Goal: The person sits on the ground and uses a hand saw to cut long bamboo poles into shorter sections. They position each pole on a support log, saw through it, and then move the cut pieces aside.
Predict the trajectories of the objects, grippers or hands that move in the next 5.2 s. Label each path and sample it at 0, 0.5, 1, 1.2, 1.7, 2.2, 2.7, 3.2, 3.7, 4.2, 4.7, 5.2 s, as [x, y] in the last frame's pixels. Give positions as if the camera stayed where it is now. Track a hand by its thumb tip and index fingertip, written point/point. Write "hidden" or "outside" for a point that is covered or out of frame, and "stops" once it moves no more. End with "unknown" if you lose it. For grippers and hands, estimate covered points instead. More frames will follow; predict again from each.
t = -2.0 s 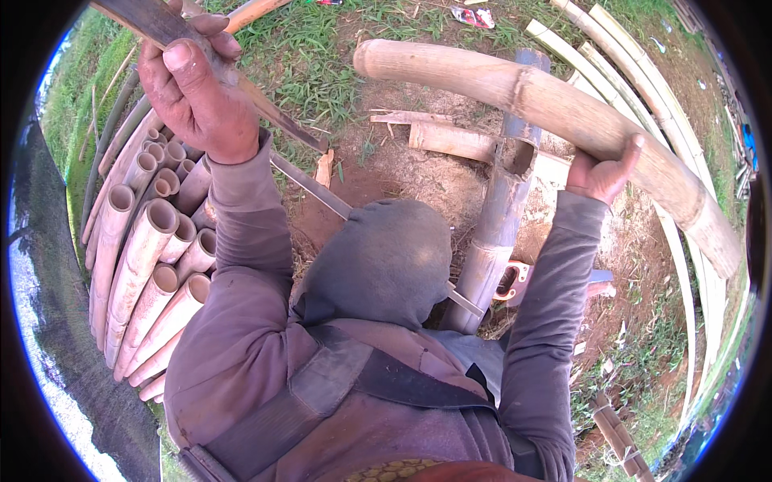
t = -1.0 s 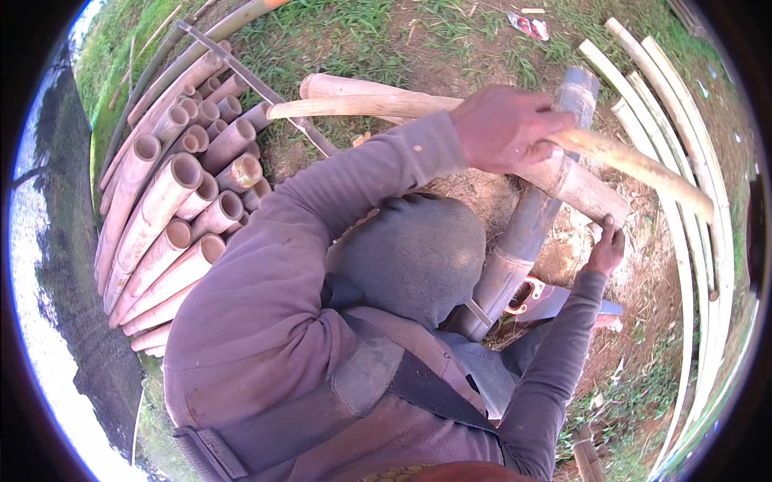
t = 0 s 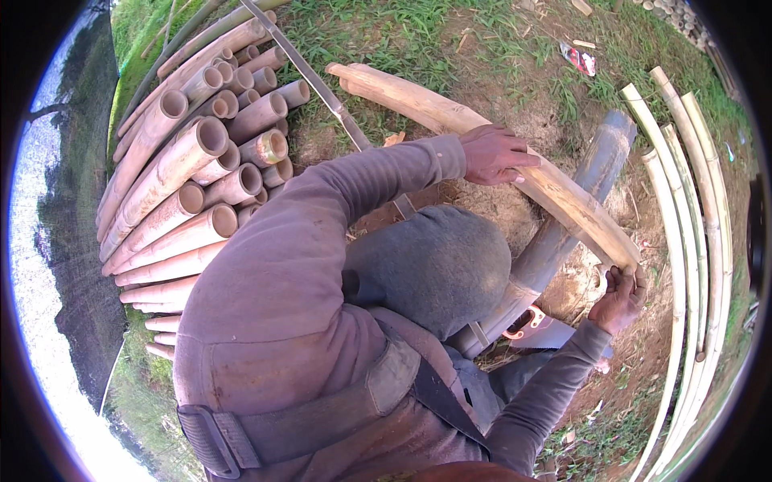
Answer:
thick bamboo pole section: [464, 127] [524, 168] [524, 168] [524, 168] [524, 168] [524, 168] [524, 168] [524, 168] [530, 168] [530, 162] stops
short flat bamboo measuring slat: [513, 157] [539, 165] [538, 159] [541, 159] [542, 158] [535, 156] [534, 154] [528, 97] [485, 91] stops
hand saw with orange handle: [549, 333] [549, 333] [555, 336] [562, 347] [606, 373] [601, 363] [596, 357] [625, 336] [627, 336] [609, 330] [635, 288] [641, 279]
left hand: [519, 182]/[539, 164] [523, 174]/[543, 160] [517, 160]/[536, 149] [518, 159]/[535, 147] [521, 161]/[535, 147] [523, 162]/[536, 150] [526, 165]/[538, 151] [518, 111]/[533, 95] [518, 189]/[557, 160] stops
right hand: [630, 270]/[634, 265] [583, 305]/[585, 303] [508, 301]/[515, 306] [518, 310]/[523, 315] [554, 370]/[567, 374] [549, 370]/[563, 374] [551, 373]/[557, 376] [585, 343]/[589, 345] [584, 349]/[604, 346] [565, 353]/[590, 351] [602, 312]/[619, 311] [607, 308]/[622, 305]

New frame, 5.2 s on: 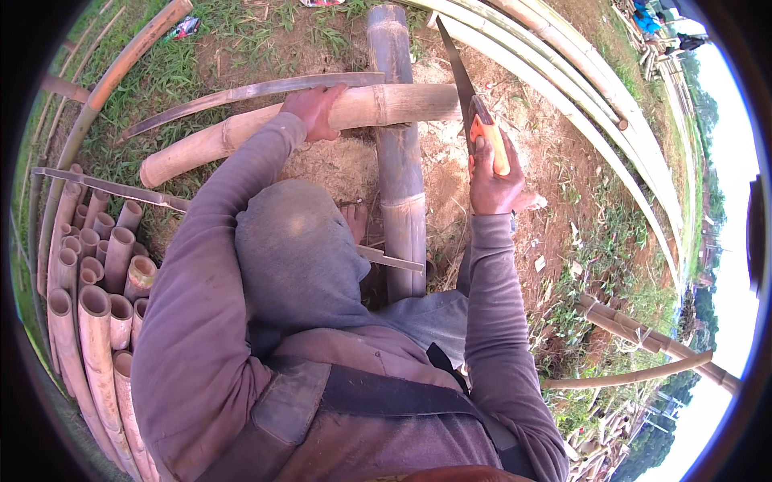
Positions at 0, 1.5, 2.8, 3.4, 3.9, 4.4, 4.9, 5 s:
thick bamboo pole section: [321, 111] [289, 124] [294, 121] [275, 122] [277, 121] [288, 122] stops
hand saw with orange handle: [470, 99] [473, 111] [474, 144] [466, 93] [463, 92] [479, 160] [481, 193] [470, 113]
long thin bamboo strip: [142, 195] [146, 209] [159, 194] stops
left hand: [331, 134]/[342, 85] [290, 240]/[289, 223] [403, 127]/[392, 81] [405, 121]/[395, 78] [417, 122]/[414, 82] [424, 121]/[419, 89] stops
right hand: [479, 151]/[493, 137] [492, 150]/[502, 137] [485, 201]/[502, 185] [478, 128]/[489, 129] [478, 127]/[489, 129] [494, 222]/[500, 213] [488, 249]/[499, 238] [482, 174]/[491, 170]

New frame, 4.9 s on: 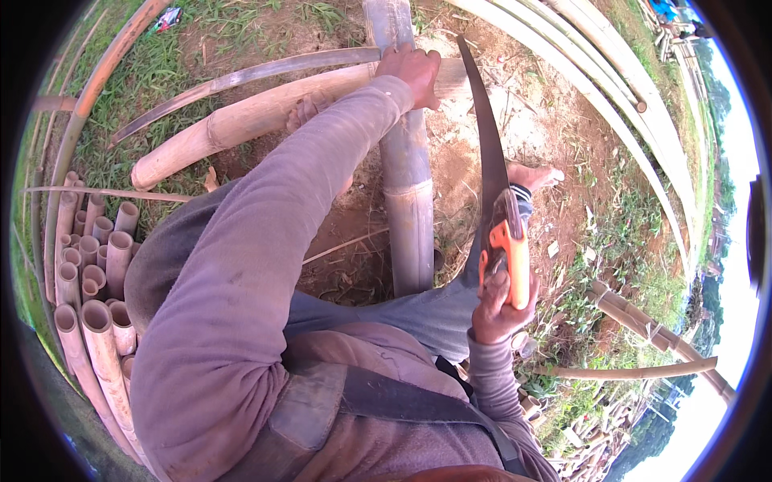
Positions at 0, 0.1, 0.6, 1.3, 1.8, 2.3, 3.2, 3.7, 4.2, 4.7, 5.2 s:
hand saw with orange handle: [496, 187] [484, 94] [489, 147] [480, 67] [480, 64] [480, 70] [495, 182] [501, 193] [495, 199] [489, 199] [490, 183]
right hand: [502, 251]/[514, 238] [498, 165]/[508, 160] [498, 215]/[508, 205] [492, 112]/[499, 112] [494, 118]/[502, 120] [492, 138]/[502, 135] [500, 232]/[512, 220] [503, 249]/[514, 236] [500, 261]/[511, 243] [488, 257]/[497, 248] [491, 247]/[502, 237]

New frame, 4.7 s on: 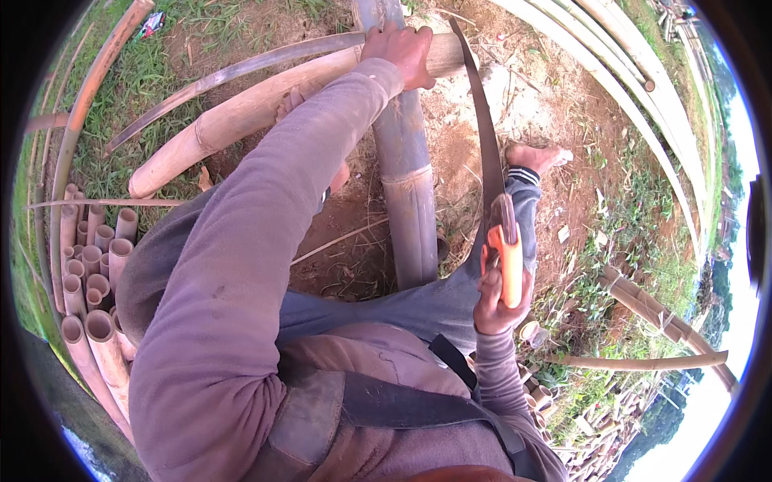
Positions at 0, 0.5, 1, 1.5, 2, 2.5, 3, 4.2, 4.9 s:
hand saw with orange handle: [493, 187] [494, 169] [495, 129] [484, 94] [473, 54] [469, 40] [468, 33] [490, 138] [494, 171]
right hand: [493, 251]/[503, 241] [496, 239]/[508, 228] [506, 215]/[514, 204] [495, 169]/[504, 163] [498, 122]/[508, 122] [489, 101]/[497, 103] [484, 95]/[493, 98] [500, 212]/[507, 204] [497, 226]/[507, 219]

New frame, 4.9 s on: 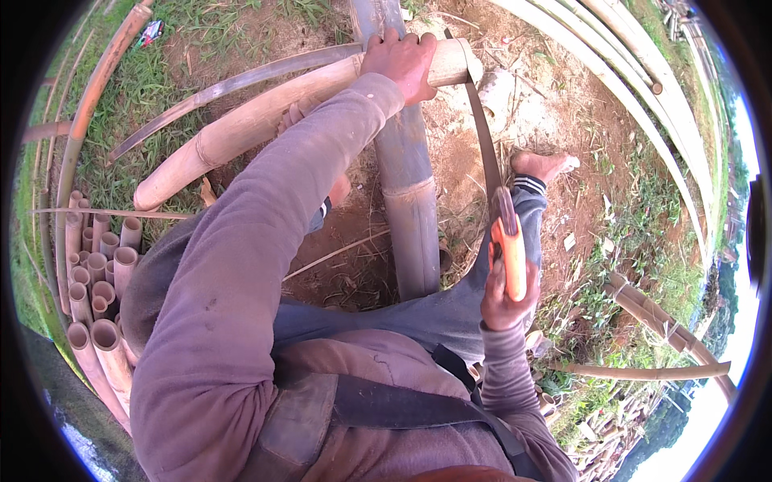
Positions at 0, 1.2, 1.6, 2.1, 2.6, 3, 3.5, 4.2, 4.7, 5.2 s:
thick bamboo pole section: [270, 110] [272, 106] [282, 101] [284, 105] [272, 111] [260, 110] [256, 109] [249, 124] [251, 121] [246, 125]
hand saw with orange handle: [493, 183] [460, 55] [471, 162] [486, 185] [486, 187] [453, 59] [459, 78] [475, 100] [464, 71] [461, 77]
left hand: [426, 88]/[420, 49] [425, 93]/[421, 45] [414, 89]/[409, 44] [418, 90]/[412, 50] [419, 88]/[411, 46] [419, 87]/[409, 36] [421, 89]/[417, 38] [428, 83]/[411, 51] [431, 83]/[414, 50] [428, 86]/[414, 41]
right hand: [497, 240]/[507, 232] [464, 117]/[482, 116] [469, 233]/[489, 218] [485, 249]/[499, 245] [484, 246]/[499, 242] [457, 123]/[469, 121] [464, 138]/[478, 137] [490, 177]/[501, 182] [485, 133]/[496, 141] [483, 143]/[491, 146]

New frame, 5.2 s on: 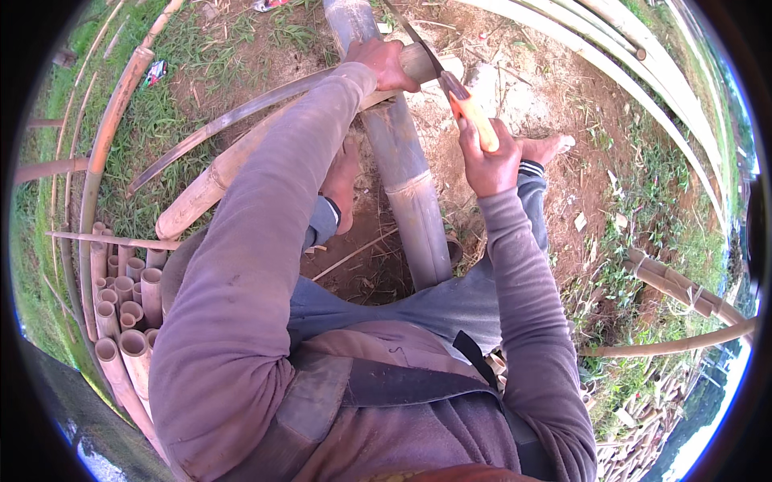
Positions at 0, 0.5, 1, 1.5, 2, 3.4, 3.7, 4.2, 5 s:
thick bamboo pole section: [256, 145] [258, 138] [257, 135] [284, 108] [591, 132] [517, 474] [512, 473] [539, 478] [539, 478]
hand saw with orange handle: [443, 76] [444, 99] [475, 141] [478, 149] stops
left hand: [414, 90]/[396, 51] [407, 87]/[391, 54] [402, 82]/[390, 39] [261, 197]/[257, 135] [438, 191]/[522, 116] [419, 20]/outside [340, 70]/[350, 37] [346, 51]/[362, 33] [347, 101]/[355, 70]
right hand: [467, 132]/[477, 134] [466, 141]/[473, 144] [441, 190]/[462, 177] [431, 187]/[448, 175] [452, 226]/[465, 149] outside [539, 471]/[532, 474] [590, 370]/[602, 365] [429, 199]/[442, 184]

